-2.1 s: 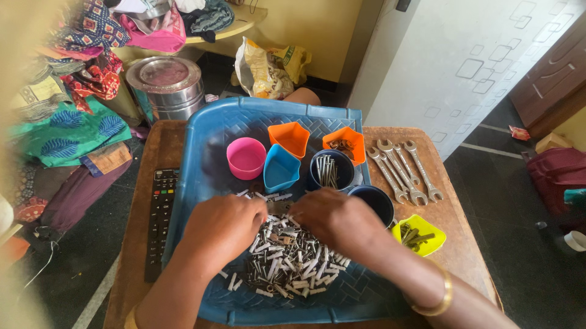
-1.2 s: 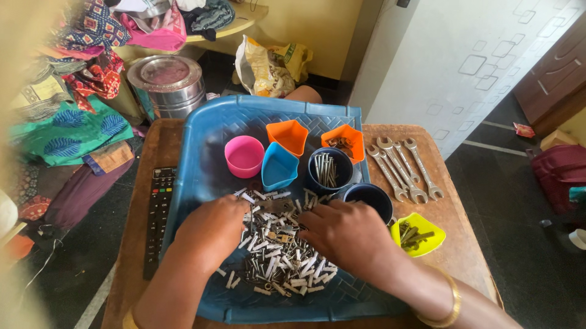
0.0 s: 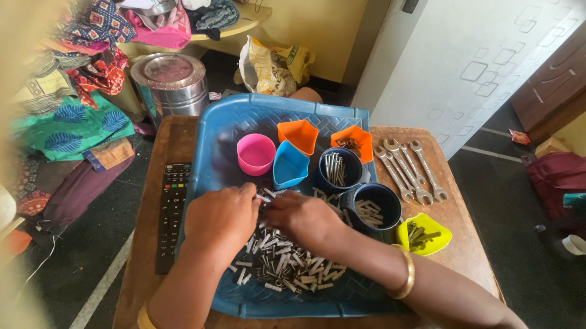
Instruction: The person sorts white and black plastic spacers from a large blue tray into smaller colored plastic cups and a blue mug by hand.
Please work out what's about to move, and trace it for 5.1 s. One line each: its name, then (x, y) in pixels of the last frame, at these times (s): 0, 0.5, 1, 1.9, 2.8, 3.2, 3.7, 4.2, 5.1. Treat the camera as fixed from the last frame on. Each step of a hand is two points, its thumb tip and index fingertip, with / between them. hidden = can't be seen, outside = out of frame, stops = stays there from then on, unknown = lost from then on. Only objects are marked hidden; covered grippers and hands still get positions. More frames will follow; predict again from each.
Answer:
dark blue mug with white spacers: (375, 208) (375, 208) (378, 207) (317, 208) (263, 160) (286, 179) (293, 192) (296, 201) (295, 197)
dark blue mug with long nails: (339, 170) (339, 170) (339, 170) (339, 170) (322, 160) (317, 150) stops
empty orange angular cup: (299, 135) (299, 135) (299, 135) (299, 135) (300, 132) (288, 130) stops
left hand: (258, 200)/(245, 202) (276, 205)/(269, 208) (278, 204)/(268, 206) (313, 248)/(300, 152) (280, 182)/(236, 129) (298, 205)/(266, 147) (297, 223)/(275, 152) (299, 235)/(288, 161) (298, 228)/(279, 162)
right hand: (277, 230)/(265, 222) (341, 200)/(338, 191) (375, 195)/(372, 180) (321, 190)/(319, 178) (331, 182)/(328, 174) (325, 182)/(326, 167) (344, 212)/(332, 198) (333, 193)/(334, 181) (330, 209)/(320, 200)

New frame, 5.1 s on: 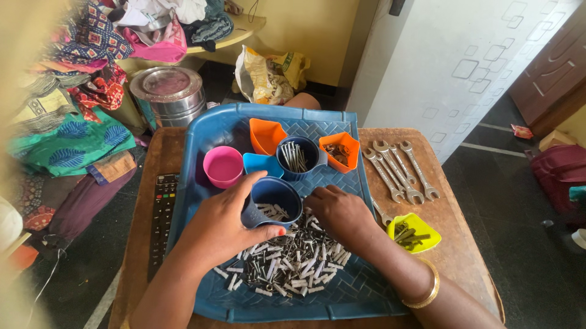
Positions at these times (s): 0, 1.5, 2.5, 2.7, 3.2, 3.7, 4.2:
dark blue mug with white spacers: (274, 204) (276, 210) (279, 211) stops
left hand: (281, 234)/(261, 170) (283, 241)/(267, 172) (285, 242)/(271, 172) (286, 248)/(277, 175) (287, 248)/(277, 176) (286, 243)/(271, 174) (285, 245)/(276, 172)
right hand: (318, 213)/(308, 205) (315, 192)/(308, 179) (306, 199)/(311, 196) (306, 193)/(314, 187) (306, 207)/(297, 193) (321, 214)/(320, 202) (320, 198)/(324, 192)

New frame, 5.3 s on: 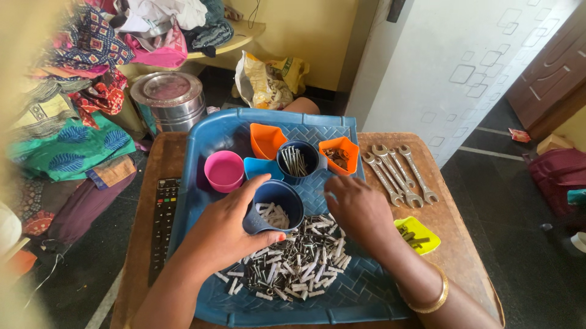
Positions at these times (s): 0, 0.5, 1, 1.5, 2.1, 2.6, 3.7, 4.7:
dark blue mug with white spacers: (276, 207) (275, 206) (272, 202) (279, 214) (279, 216) (266, 195) (266, 194) (289, 222)
left hand: (281, 240)/(266, 171) (282, 237)/(262, 171) (280, 232)/(258, 168) (286, 247)/(274, 176) (285, 250)/(278, 178) (279, 222)/(252, 161) (279, 220)/(248, 160) (287, 261)/(286, 183)
right hand: (329, 200)/(333, 197) (314, 201)/(315, 191) (317, 213)/(312, 211) (307, 213)/(309, 203) (302, 223)/(305, 211) (318, 194)/(319, 182) (298, 221)/(298, 212) (312, 207)/(306, 192)

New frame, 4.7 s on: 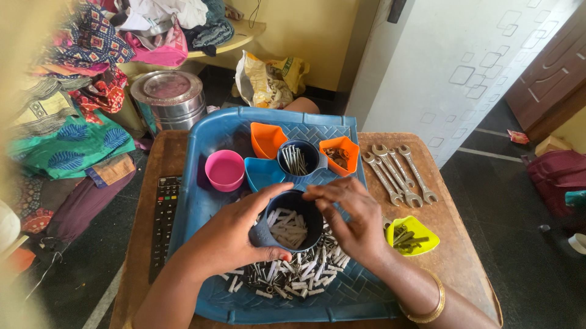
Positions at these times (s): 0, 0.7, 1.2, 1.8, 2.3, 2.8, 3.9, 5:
dark blue mug with white spacers: (290, 222) (272, 195) (274, 201) (263, 189) (269, 194) (269, 196) (265, 192) (279, 215)
left hand: (289, 261)/(288, 184) (278, 229)/(264, 165) (279, 235)/(263, 168) (274, 215)/(249, 161) (276, 225)/(255, 161) (275, 228)/(256, 164) (275, 221)/(250, 160) (281, 250)/(276, 181)
right hand: (314, 207)/(308, 192) (300, 217)/(306, 210) (311, 187)/(316, 178) (285, 230)/(279, 224) (284, 233)/(287, 224) (316, 186)/(311, 182) (293, 229)/(287, 218) (300, 196)/(296, 183)

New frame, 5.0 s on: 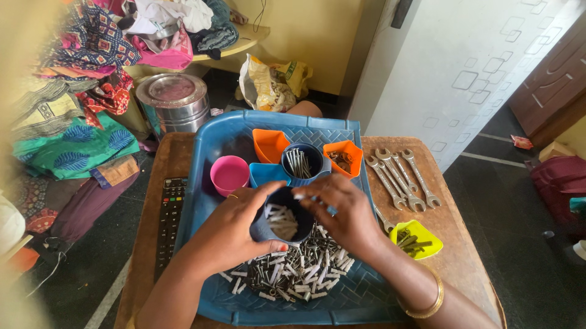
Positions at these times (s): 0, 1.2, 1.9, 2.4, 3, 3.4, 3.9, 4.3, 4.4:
dark blue mug with white spacers: (285, 218) (275, 198) (269, 194) (271, 196) (273, 198) (287, 219) (271, 197) (267, 193) (267, 193)
white plastic spacer: hidden hidden hidden hidden (311, 178) (290, 213) hidden hidden hidden
left hand: (286, 252)/(281, 183) (281, 230)/(264, 167) (280, 217)/(257, 163) (282, 222)/(260, 166) (282, 227)/(260, 167) (288, 258)/(284, 185) (277, 224)/(263, 168) (275, 217)/(256, 163) (276, 218)/(257, 164)
right hand: (305, 199)/(301, 186) (305, 212)/(308, 209) (301, 213)/(298, 207) (295, 231)/(286, 222) (320, 185)/(314, 174) (302, 210)/(299, 196) (314, 196)/(310, 178) (285, 240)/(276, 227) (285, 241)/(275, 227)

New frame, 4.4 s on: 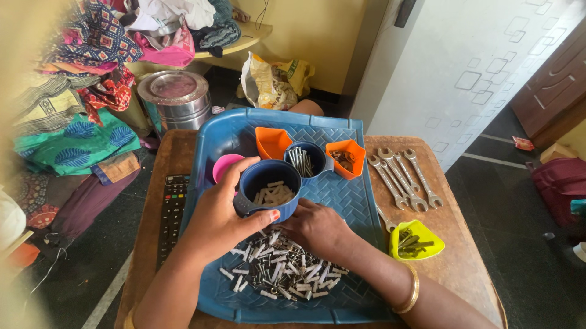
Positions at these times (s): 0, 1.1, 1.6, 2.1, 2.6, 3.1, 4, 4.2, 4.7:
dark blue mug with white spacers: (268, 190) (280, 205) (283, 208) (284, 214) (282, 206) (280, 208) (289, 220) (284, 211) (280, 208)
left hand: (277, 215)/(258, 161) (283, 236)/(270, 172) (284, 238)/(272, 174) (286, 247)/(279, 178) (285, 236)/(272, 172) (284, 237)/(273, 173) (289, 253)/(286, 188) (285, 241)/(275, 178) (285, 239)/(269, 175)
right hand: (285, 239)/(275, 224) (342, 214)/(335, 210) (321, 213)/(316, 206) (312, 211)/(309, 197) (318, 216)/(318, 211) (319, 210)/(318, 191) (323, 196)/(321, 184) (319, 211)/(318, 202) (319, 196)/(324, 189)

